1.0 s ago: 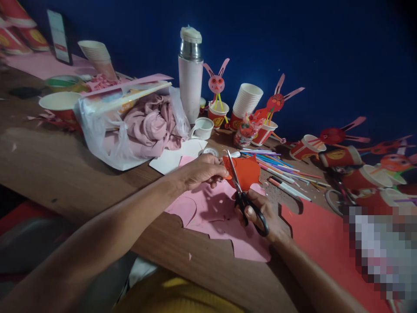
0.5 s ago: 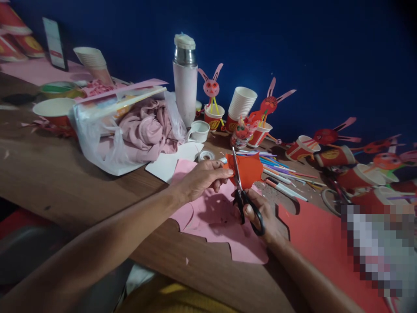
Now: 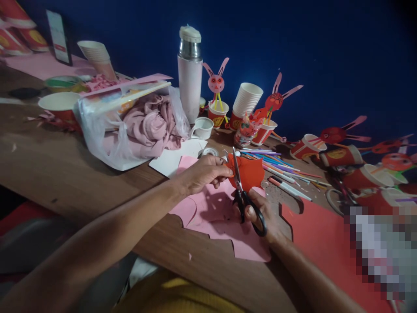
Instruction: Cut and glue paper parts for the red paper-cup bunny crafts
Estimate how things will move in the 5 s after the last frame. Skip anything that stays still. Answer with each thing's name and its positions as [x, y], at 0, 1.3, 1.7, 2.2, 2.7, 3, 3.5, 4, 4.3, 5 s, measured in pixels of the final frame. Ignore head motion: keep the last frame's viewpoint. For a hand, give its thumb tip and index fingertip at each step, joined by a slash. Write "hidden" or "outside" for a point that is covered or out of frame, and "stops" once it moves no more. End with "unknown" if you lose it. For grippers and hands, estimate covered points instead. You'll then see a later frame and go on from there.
small red paper piece: [244, 171] [245, 174] [245, 174] [253, 170] [250, 172] [247, 173] [248, 178] [247, 177] [246, 177] [252, 173]
left hand: [231, 173]/[228, 176] [231, 175]/[232, 178] [232, 176]/[233, 177] [240, 169]/[232, 177] [236, 171]/[229, 175] [231, 171]/[227, 175] [233, 174]/[230, 178] [232, 175]/[228, 178] [231, 176]/[228, 178] [239, 171]/[233, 177]
right hand: [245, 209]/[245, 206] [245, 207]/[242, 207] [244, 207]/[245, 207] [251, 203]/[252, 204] [249, 206]/[242, 202] [248, 204]/[241, 186] unknown

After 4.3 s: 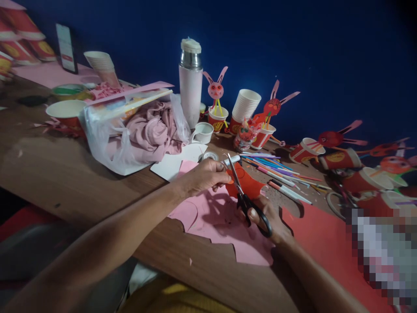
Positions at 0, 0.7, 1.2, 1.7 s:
left hand: [231, 180]/[227, 182] [238, 175]/[233, 181] [232, 177]/[227, 180] [230, 180]/[227, 182]

